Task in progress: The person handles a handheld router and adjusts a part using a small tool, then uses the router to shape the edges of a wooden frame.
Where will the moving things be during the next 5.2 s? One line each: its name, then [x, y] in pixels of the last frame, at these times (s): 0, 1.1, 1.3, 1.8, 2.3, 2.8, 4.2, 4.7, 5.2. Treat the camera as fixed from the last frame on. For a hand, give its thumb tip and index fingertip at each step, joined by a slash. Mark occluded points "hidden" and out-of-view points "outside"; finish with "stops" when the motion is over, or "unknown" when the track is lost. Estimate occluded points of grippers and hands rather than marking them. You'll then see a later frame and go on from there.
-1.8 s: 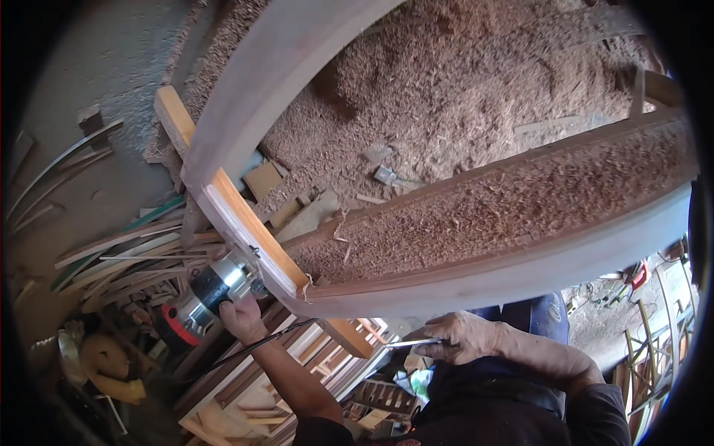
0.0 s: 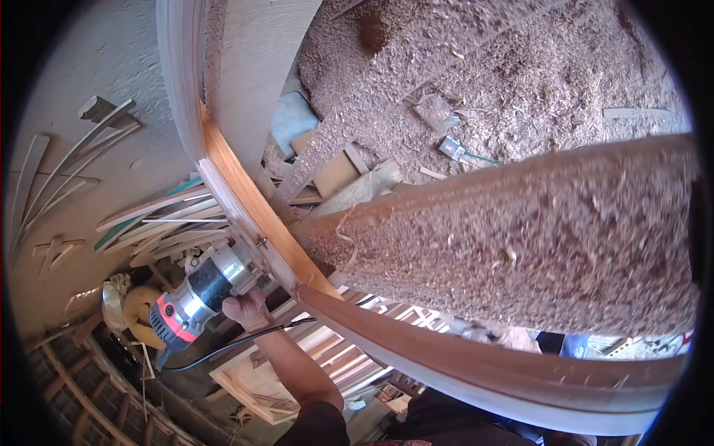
silver and black handheld router with red band: [202, 293] [196, 280] [200, 283] [204, 293] [204, 294] [199, 280] [192, 294] [194, 283] [201, 281]
small thin metal wrench: hidden [509, 268] [508, 268] [513, 268] [512, 262] [540, 261] [470, 163] hidden hidden
left hand: [231, 304]/[192, 258] [226, 291]/[183, 235] [232, 295]/[185, 238] [236, 304]/[187, 246] [235, 306]/[186, 249] [225, 297]/[189, 239] [211, 304]/[188, 258] [227, 302]/[187, 246] [218, 286]/[193, 251]
right hand: [479, 337]/[475, 324] [491, 270]/[490, 259] [490, 269]/[486, 259] [494, 268]/[491, 260] [491, 271]/[491, 259] [514, 266]/[513, 256] [489, 172]/[492, 167] [478, 265]/[449, 258] [207, 327]/[124, 292]

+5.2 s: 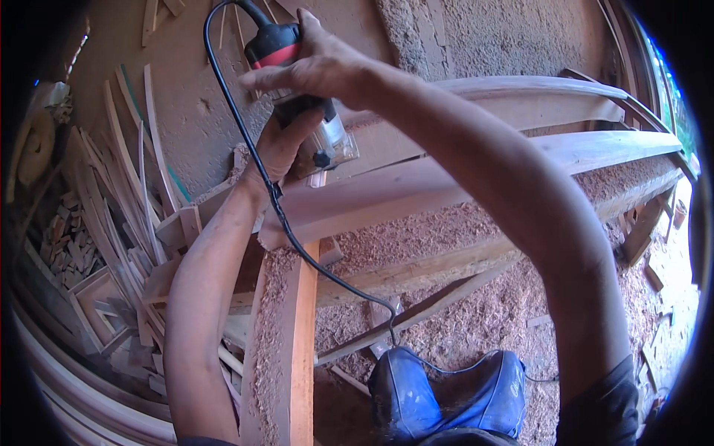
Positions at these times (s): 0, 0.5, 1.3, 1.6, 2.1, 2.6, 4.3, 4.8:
silver and black handheld router with red band: [298, 103] [293, 105] [291, 108] [292, 106] [291, 109] [290, 107] [289, 80] [281, 54]
left hand: [318, 111]/[318, 103] [323, 142]/[302, 112] [328, 141]/[303, 111] [327, 141]/[301, 113] [326, 138]/[301, 110] [324, 140]/[301, 110] [316, 124]/[304, 109] [308, 127]/[296, 116]
right hand: [244, 91]/[295, 33] [241, 83]/[287, 35] [238, 85]/[280, 39] stops

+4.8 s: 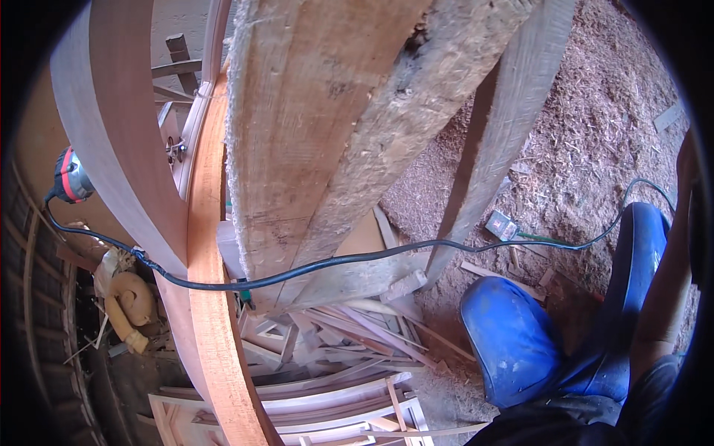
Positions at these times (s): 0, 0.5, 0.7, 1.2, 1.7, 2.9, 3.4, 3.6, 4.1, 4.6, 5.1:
silver and black handheld router with red band: [78, 176] [108, 159] [138, 144] [125, 154] [129, 152] [129, 153] [126, 156] [127, 154] [129, 154] [127, 153] [121, 160]
left hand: [147, 152]/[162, 132] [139, 161]/[156, 136] [156, 156]/[163, 128] [141, 159]/[153, 126] [141, 159]/[153, 129] [143, 160]/[148, 130] [134, 164]/[148, 129] [135, 166]/[147, 132] [139, 164]/[150, 132] [125, 173]/[153, 130] [138, 163]/[146, 130]

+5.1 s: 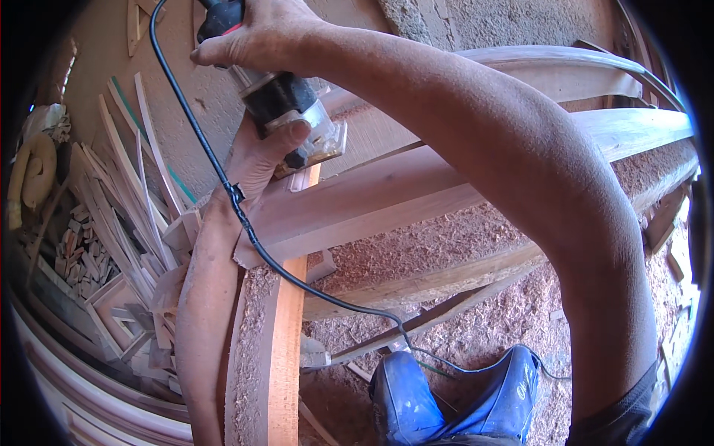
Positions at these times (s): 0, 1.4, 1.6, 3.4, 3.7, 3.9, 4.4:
silver and black handheld router with red band: [272, 93] [273, 95] [269, 94] [272, 70] [257, 58] [256, 53] [265, 66]
left hand: [305, 129]/[283, 91] [306, 130]/[286, 99] [305, 133]/[282, 100] [315, 103]/[308, 90] [313, 106]/[305, 95] [313, 111]/[305, 98] [305, 113]/[300, 100]
right hand: [204, 49]/[247, 11] [196, 76]/[244, 23] [198, 72]/[240, 22] unknown

